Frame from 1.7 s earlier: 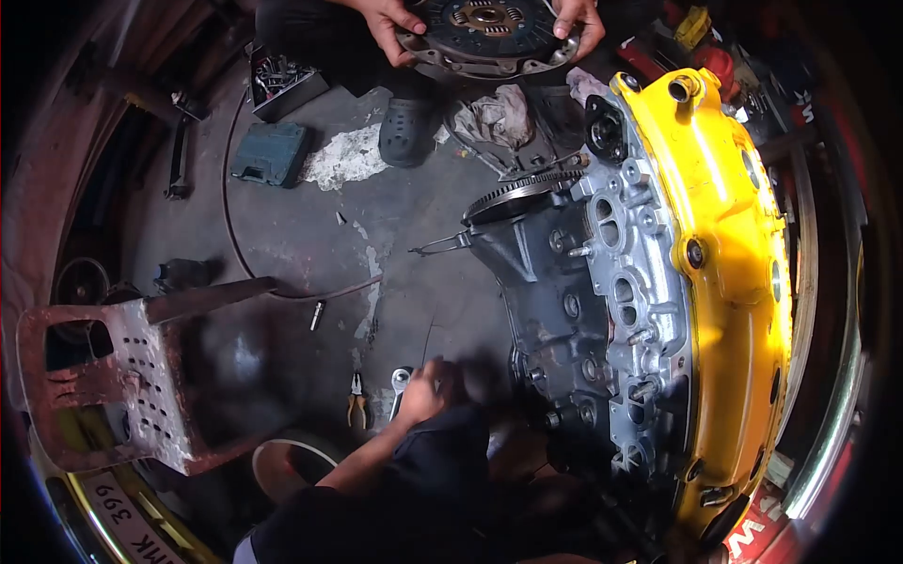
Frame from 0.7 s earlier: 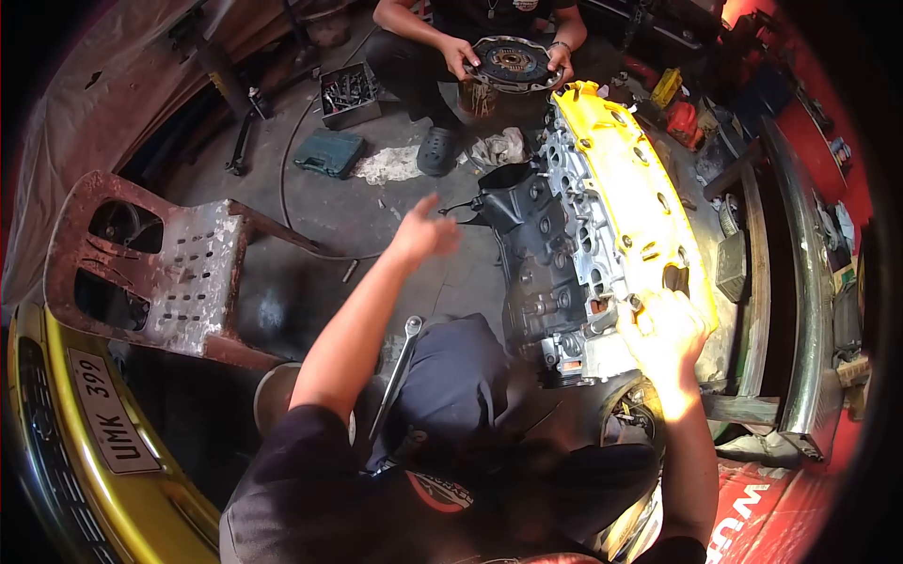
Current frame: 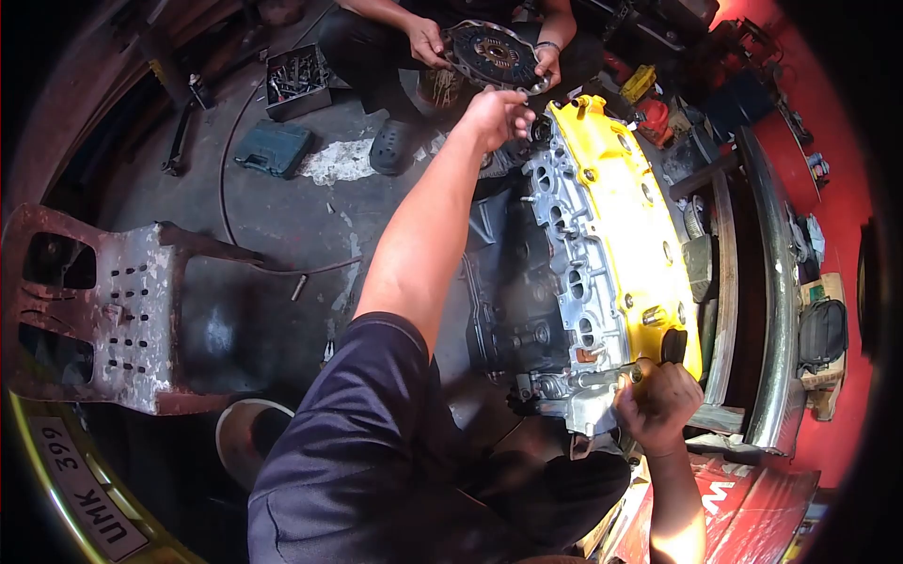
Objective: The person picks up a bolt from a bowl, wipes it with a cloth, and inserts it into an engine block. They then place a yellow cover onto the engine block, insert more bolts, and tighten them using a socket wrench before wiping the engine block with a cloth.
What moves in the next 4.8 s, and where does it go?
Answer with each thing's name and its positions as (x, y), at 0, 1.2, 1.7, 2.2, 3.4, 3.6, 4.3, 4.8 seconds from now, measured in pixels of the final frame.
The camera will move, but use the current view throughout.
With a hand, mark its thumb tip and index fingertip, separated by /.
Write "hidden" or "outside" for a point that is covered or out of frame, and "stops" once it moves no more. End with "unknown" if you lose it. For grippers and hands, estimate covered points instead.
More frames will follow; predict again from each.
left hand: (520, 95)/(518, 94) (496, 85)/(484, 61) (447, 15)/(443, 14) (433, 30)/(430, 23) (507, 364)/(507, 326) (639, 411)/(673, 381) (615, 386)/(626, 361) (619, 396)/(634, 375)
right hand: (627, 379)/(643, 370) (628, 373)/(647, 365) (626, 386)/(645, 361) (627, 384)/(645, 358) (633, 384)/(647, 376) (640, 392)/(649, 391) (499, 477)/(500, 474) (489, 468)/(490, 464)

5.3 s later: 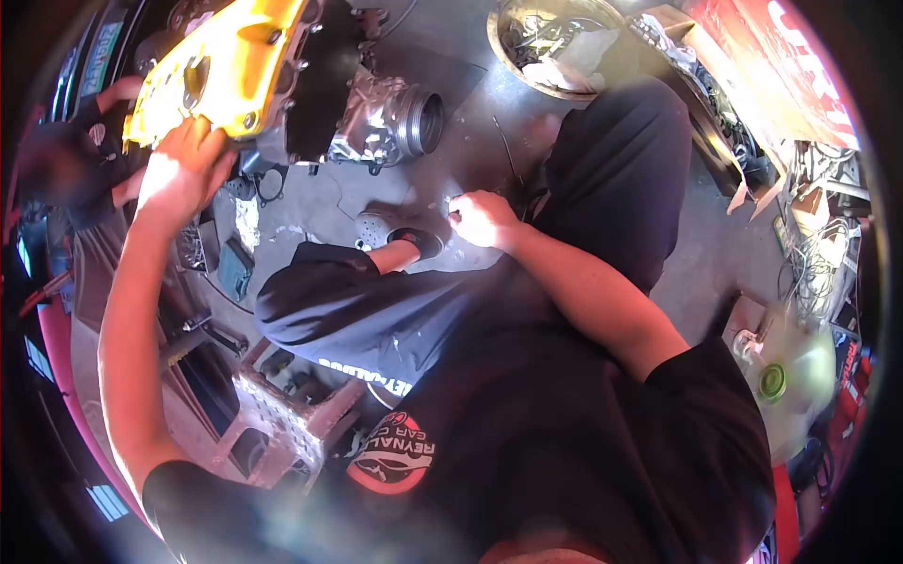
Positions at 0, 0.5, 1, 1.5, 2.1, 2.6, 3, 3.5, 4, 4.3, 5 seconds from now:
long chrome ratchet wrench: (360, 260) (360, 260) (360, 260) (360, 260) (360, 260) (360, 260) (360, 260) (360, 260) (360, 260) (394, 270) (210, 278)
left hand: (223, 151)/(215, 143) (225, 151)/(218, 140) (224, 152)/(214, 138) (237, 154)/(221, 147) (249, 162)/(243, 153) (266, 163)/(252, 147) (275, 163)/(262, 145) (273, 160)/(264, 145) (334, 281)/(330, 279) (405, 283)/(407, 284) (220, 318)/(223, 319)
right hand: (457, 218)/(458, 218) (447, 215)/(450, 215) (462, 204)/(464, 202) (459, 188)/(460, 170) (176, 174)/(175, 154) (183, 170)/(174, 156) (178, 165)/(174, 143) (192, 194)/(184, 181) (208, 162)/(201, 145) (209, 150)/(182, 155) (203, 160)/(142, 164)

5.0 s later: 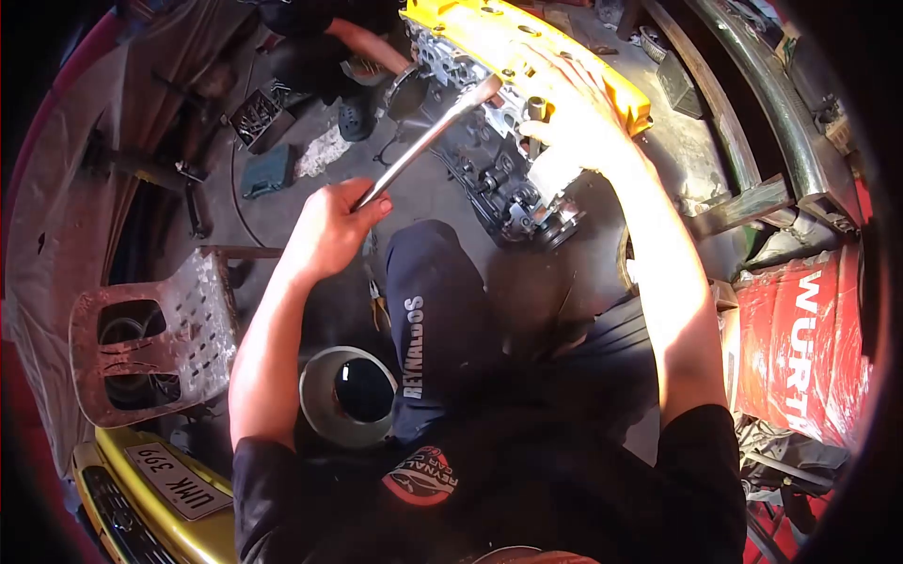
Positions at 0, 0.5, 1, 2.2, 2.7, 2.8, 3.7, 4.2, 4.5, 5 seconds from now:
long chrome ratchet wrench: (395, 169) (411, 136) (415, 78) (535, 263) (399, 97) (439, 131) (526, 254) (413, 108) (489, 262) (422, 135)
left hand: (386, 208)/(373, 210) (409, 158)/(397, 147) (399, 87)/(398, 78) (539, 230)/(517, 222) (415, 108)/(425, 93) (424, 157)/(433, 140) (514, 219)/(505, 220) (416, 115)/(422, 102) (500, 208)/(484, 193) (441, 143)/(439, 132)
right hand: (534, 120)/(518, 58) (538, 116)/(532, 72) (540, 113)/(541, 80) (552, 112)/(532, 80) (533, 109)/(535, 77) (535, 109)/(529, 75) (538, 107)/(529, 75) (532, 114)/(536, 81) (543, 120)/(530, 86) (533, 117)/(529, 85)

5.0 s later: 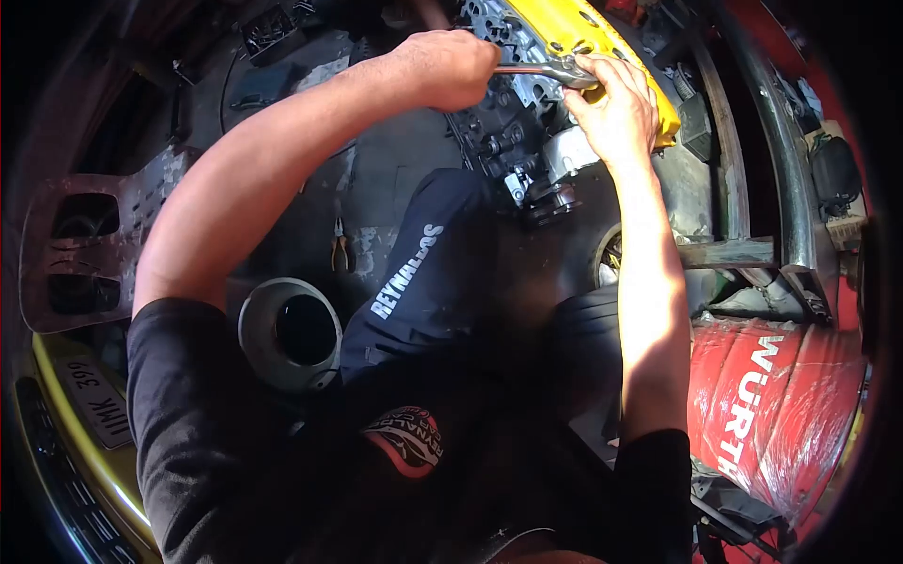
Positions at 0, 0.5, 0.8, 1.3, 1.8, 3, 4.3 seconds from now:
long chrome ratchet wrench: (459, 69) (461, 191) (432, 167) (433, 180) (425, 154) (368, 260) hidden
left hand: (476, 83)/(475, 73) (536, 143)/(524, 153) (530, 118)/(507, 124) (521, 122)/(499, 127) (602, 77)/(563, 73) (375, 244)/(367, 239) (558, 110)/(554, 104)
right hand: (572, 93)/(581, 62) (585, 94)/(578, 58) (584, 98)/(582, 60) (580, 98)/(589, 58) (572, 83)/(594, 57) (548, 52)/(564, 46) (545, 43)/(544, 55)

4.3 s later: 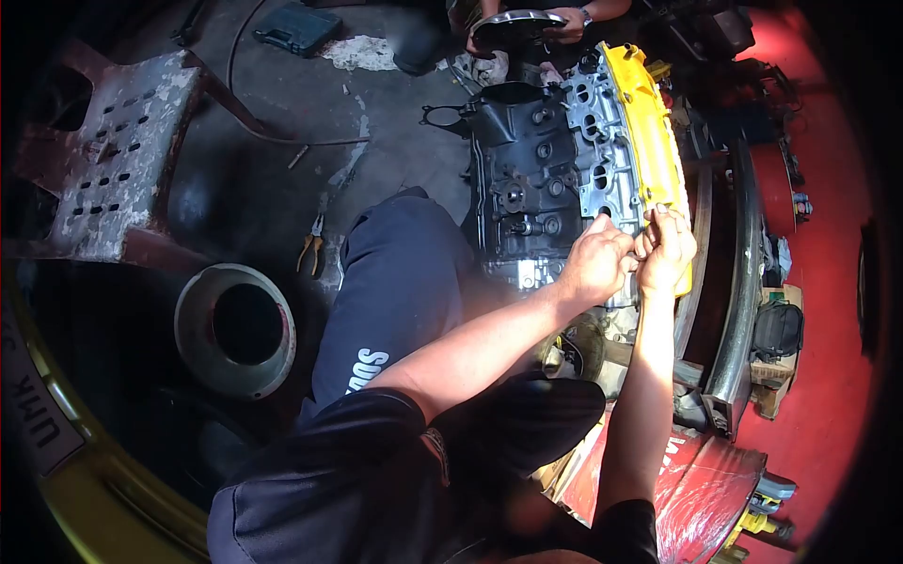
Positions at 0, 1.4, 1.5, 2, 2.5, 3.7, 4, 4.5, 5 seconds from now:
left hand: (631, 261)/(631, 254) (633, 261)/(636, 250) (633, 262)/(637, 252) (635, 259)/(654, 239) (644, 261)/(662, 256) (624, 259)/(627, 249) (625, 257)/(628, 250) (608, 198)/(610, 195) (459, 85)/(458, 86)
right hand: (661, 208)/(652, 215) (678, 197)/(659, 222) (680, 195)/(659, 224) (666, 273)/(672, 259) (484, 363)/(483, 359) (648, 212)/(652, 209) (649, 200)/(647, 202) (630, 235)/(630, 214) (627, 252)/(628, 232)

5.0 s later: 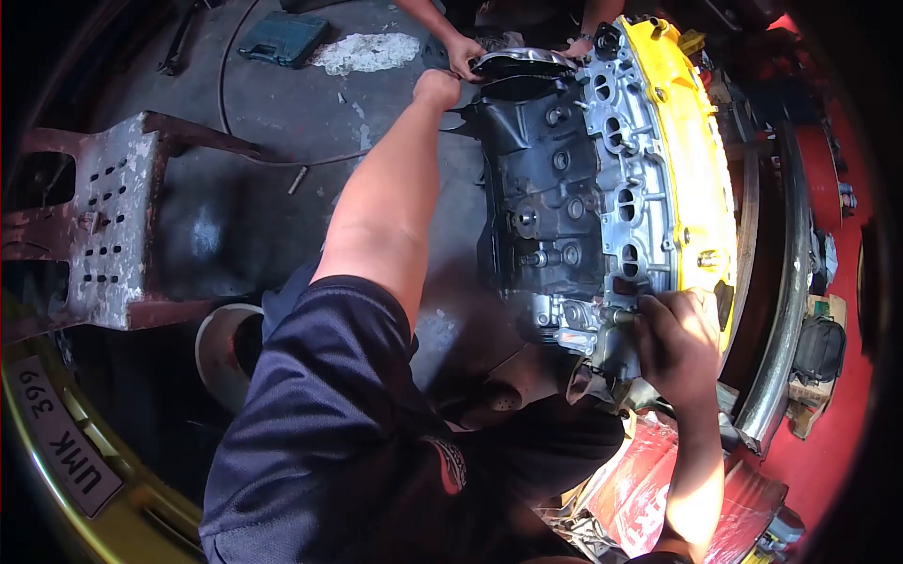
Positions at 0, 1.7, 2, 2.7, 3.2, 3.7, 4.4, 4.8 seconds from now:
left hand: (454, 86)/(455, 85) (649, 230)/(639, 215) (646, 330)/(650, 308) (655, 324)/(657, 319) (662, 337)/(674, 291) (638, 293)/(646, 264) (652, 302)/(667, 292) (644, 324)/(655, 290)
right hand: (646, 324)/(650, 300) (665, 294)/(676, 265) (694, 283)/(699, 265) (677, 270)/(690, 241) (695, 290)/(694, 275) (676, 270)/(663, 250) (681, 445)/(700, 447) (582, 389)/(595, 394)

